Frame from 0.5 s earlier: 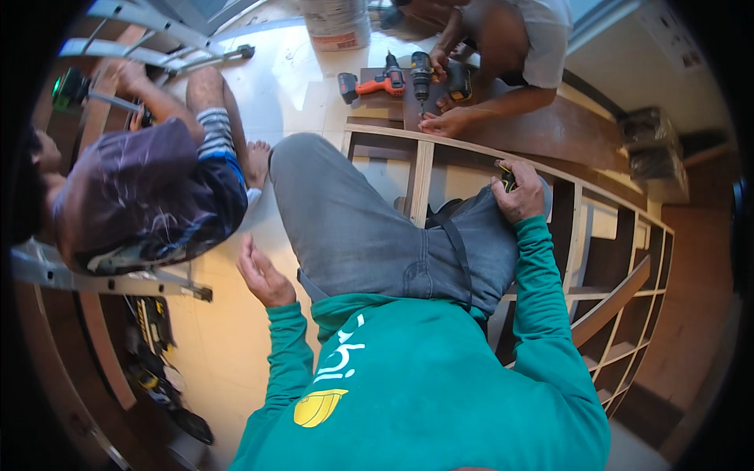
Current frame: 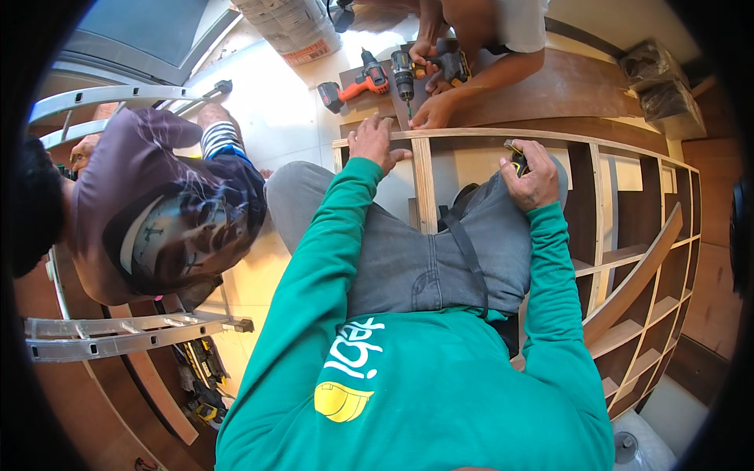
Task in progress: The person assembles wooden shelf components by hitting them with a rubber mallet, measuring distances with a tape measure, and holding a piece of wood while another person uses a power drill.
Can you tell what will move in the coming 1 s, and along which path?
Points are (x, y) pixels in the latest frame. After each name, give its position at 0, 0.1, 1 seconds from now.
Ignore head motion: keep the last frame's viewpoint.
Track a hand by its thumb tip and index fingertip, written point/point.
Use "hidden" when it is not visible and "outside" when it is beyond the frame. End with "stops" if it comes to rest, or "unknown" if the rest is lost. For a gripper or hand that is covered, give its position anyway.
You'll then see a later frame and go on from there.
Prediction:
yellow and black tape measure: (518, 161) (522, 162) (499, 154)
left hand: (409, 155)/(386, 122) (416, 163)/(390, 125) (415, 177)/(384, 133)
right hand: (509, 160)/(515, 145) (511, 160)/(517, 146) (493, 156)/(500, 143)

